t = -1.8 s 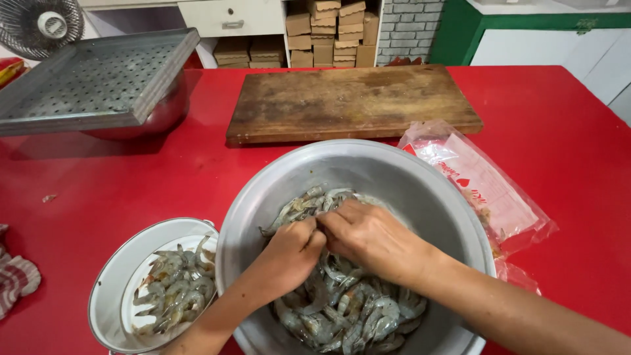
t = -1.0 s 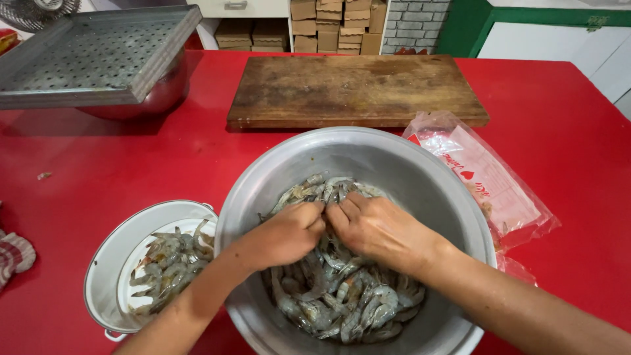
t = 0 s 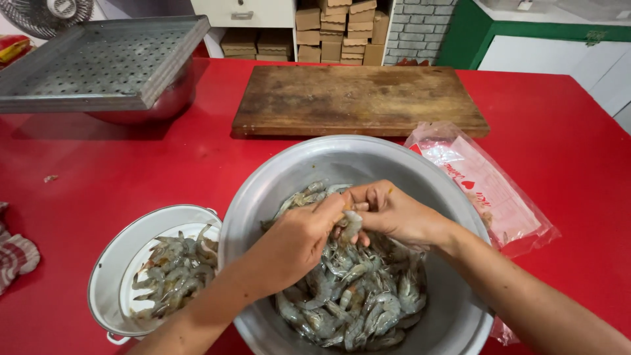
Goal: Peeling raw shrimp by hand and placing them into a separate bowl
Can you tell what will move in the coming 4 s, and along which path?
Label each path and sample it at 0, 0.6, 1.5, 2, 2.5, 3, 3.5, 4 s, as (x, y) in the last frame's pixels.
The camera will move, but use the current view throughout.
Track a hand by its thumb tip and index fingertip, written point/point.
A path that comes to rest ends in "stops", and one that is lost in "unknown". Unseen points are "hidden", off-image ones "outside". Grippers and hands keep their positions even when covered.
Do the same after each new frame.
raw grey shrimp: (350, 223) (327, 224) (336, 221) (330, 219) (336, 223) (345, 233) (349, 217) (329, 210)
left hand: (328, 222)/(342, 225) (315, 222)/(311, 237) (328, 218)/(332, 235) (322, 212)/(325, 222) (327, 216)/(327, 239) (322, 213)/(331, 221) (323, 190)/(339, 187) (339, 216)/(325, 211)
right hand: (337, 223)/(342, 226) (335, 222)/(333, 218) (341, 218)/(343, 216) (331, 226)/(329, 218) (339, 217)/(343, 219) (346, 224)/(344, 226) (345, 211)/(342, 218) (334, 212)/(336, 212)

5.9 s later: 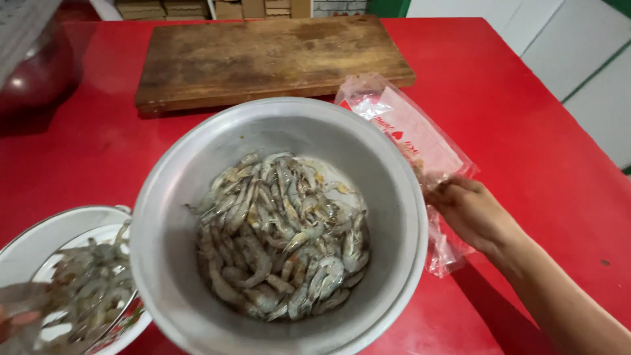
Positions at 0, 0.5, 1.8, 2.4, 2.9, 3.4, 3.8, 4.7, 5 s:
raw grey shrimp: hidden hidden hidden (271, 178) (275, 176) (290, 182) (283, 181) stops
left hand: (40, 298)/(6, 313) (32, 272)/(18, 260) (284, 200)/(281, 208) (276, 185)/(278, 179) (285, 187)/(277, 194) (278, 188)/(285, 184) (285, 189)/(280, 184) (282, 181)/(289, 172) (288, 182)/(288, 176)
right hand: (434, 194)/(420, 181) (413, 193)/(396, 160) (325, 186)/(305, 172) (280, 181)/(275, 170) (287, 183)/(283, 172) (298, 172)/(295, 179) (291, 189)/(290, 183) (293, 183)/(291, 172) (300, 184)/(296, 177)

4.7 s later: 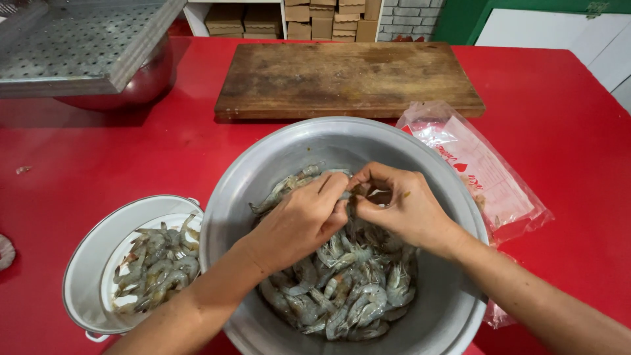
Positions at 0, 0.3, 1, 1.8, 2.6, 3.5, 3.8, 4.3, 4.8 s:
raw grey shrimp: (347, 196) (344, 199) (331, 196) (332, 202) (331, 208) (324, 195) (318, 198) stops
left hand: (344, 200)/(351, 191) (349, 202)/(349, 195) (343, 198)/(341, 195) (338, 208)/(338, 190) (332, 218)/(338, 209) (322, 202)/(320, 200) (306, 202)/(308, 206) (307, 203)/(302, 215) (317, 202)/(315, 215)
right hand: (352, 203)/(351, 192) (358, 204)/(355, 197) (354, 206)/(352, 193) (364, 185)/(351, 182) (507, 236)/(496, 207) (335, 206)/(330, 194) (327, 198)/(326, 192) (318, 203)/(316, 192) (329, 214)/(333, 208)

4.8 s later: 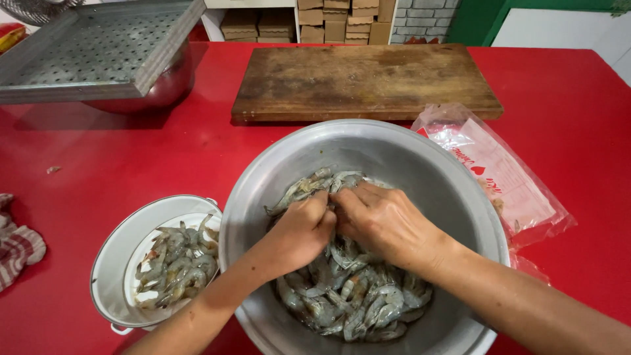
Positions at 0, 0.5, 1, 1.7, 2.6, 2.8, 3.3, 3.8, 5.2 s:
raw grey shrimp: (331, 204) (332, 208) (341, 212) (337, 207) (341, 195) (340, 187) (340, 188) (341, 193) (339, 185)
left hand: (332, 205)/(329, 218) (331, 211)/(334, 230) (331, 216)/(328, 226) (334, 207)/(330, 217) (330, 188)/(326, 190) (357, 206)/(324, 193) (344, 205)/(330, 198) (334, 207)/(329, 199) (341, 202)/(332, 220)
right hand: (344, 218)/(348, 212) (342, 220)/(345, 215) (348, 205)/(347, 202) (345, 207)/(346, 203) (354, 199)/(348, 187) (357, 192)/(355, 182) (346, 199)/(351, 189) (345, 202)/(348, 202) (347, 204)/(353, 177)

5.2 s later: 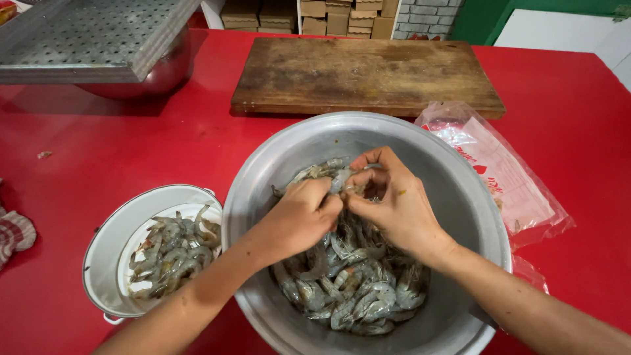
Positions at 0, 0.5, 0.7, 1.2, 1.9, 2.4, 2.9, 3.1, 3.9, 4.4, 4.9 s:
raw grey shrimp: (341, 179) (343, 183) (339, 185) (340, 188) (341, 203) (342, 204) (344, 196) (345, 198) (337, 187) (340, 192) (343, 197)
left hand: (343, 197)/(333, 215) (345, 198)/(335, 220) (336, 198)/(333, 230) (342, 202)/(338, 227) (343, 198)/(338, 233) (337, 208)/(345, 232) (342, 200)/(340, 222) (344, 198)/(340, 228) (340, 209)/(331, 207) (325, 209)/(327, 211) (330, 218)/(329, 224)
right hand: (349, 200)/(356, 172) (355, 194)/(360, 183) (355, 191)/(359, 187) (343, 189)/(345, 179) (345, 204)/(343, 199) (349, 204)/(345, 207) (352, 204)/(348, 201) (353, 202)/(350, 207) (344, 201)/(344, 203) (349, 206)/(353, 211) (347, 207)/(354, 214)

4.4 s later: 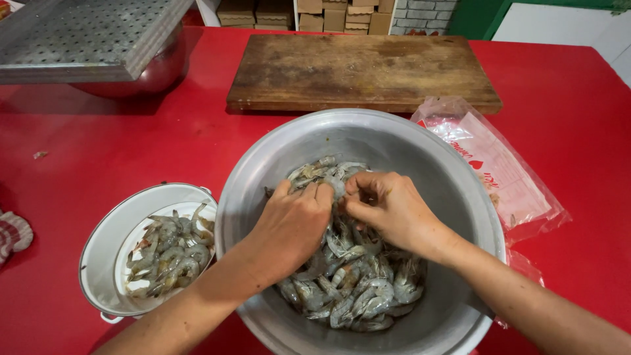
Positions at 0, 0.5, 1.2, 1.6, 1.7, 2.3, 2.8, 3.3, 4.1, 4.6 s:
raw grey shrimp: (336, 188) (338, 193) (333, 189) (334, 178) (320, 180) (134, 214) (103, 263) hidden hidden hidden
raw grey shrimp: hidden hidden hidden hidden hidden hidden hidden hidden (370, 219) (347, 169)
left hand: (321, 206)/(322, 208) (325, 215)/(325, 220) (329, 200)/(317, 227) (321, 192)/(324, 211) (305, 185)/(308, 203) (183, 169)/(183, 177) (92, 246)/(97, 255) (320, 227)/(317, 220) (369, 226)/(356, 228) (338, 172)/(329, 169)
right hand: (345, 202)/(349, 207) (342, 204)/(350, 211) (338, 198)/(342, 200) (343, 190)/(346, 191) (352, 184)/(353, 187) (582, 207)/(568, 213) (498, 210)/(487, 199) (523, 249)/(511, 237) (410, 230)/(401, 222) (358, 179)/(357, 177)

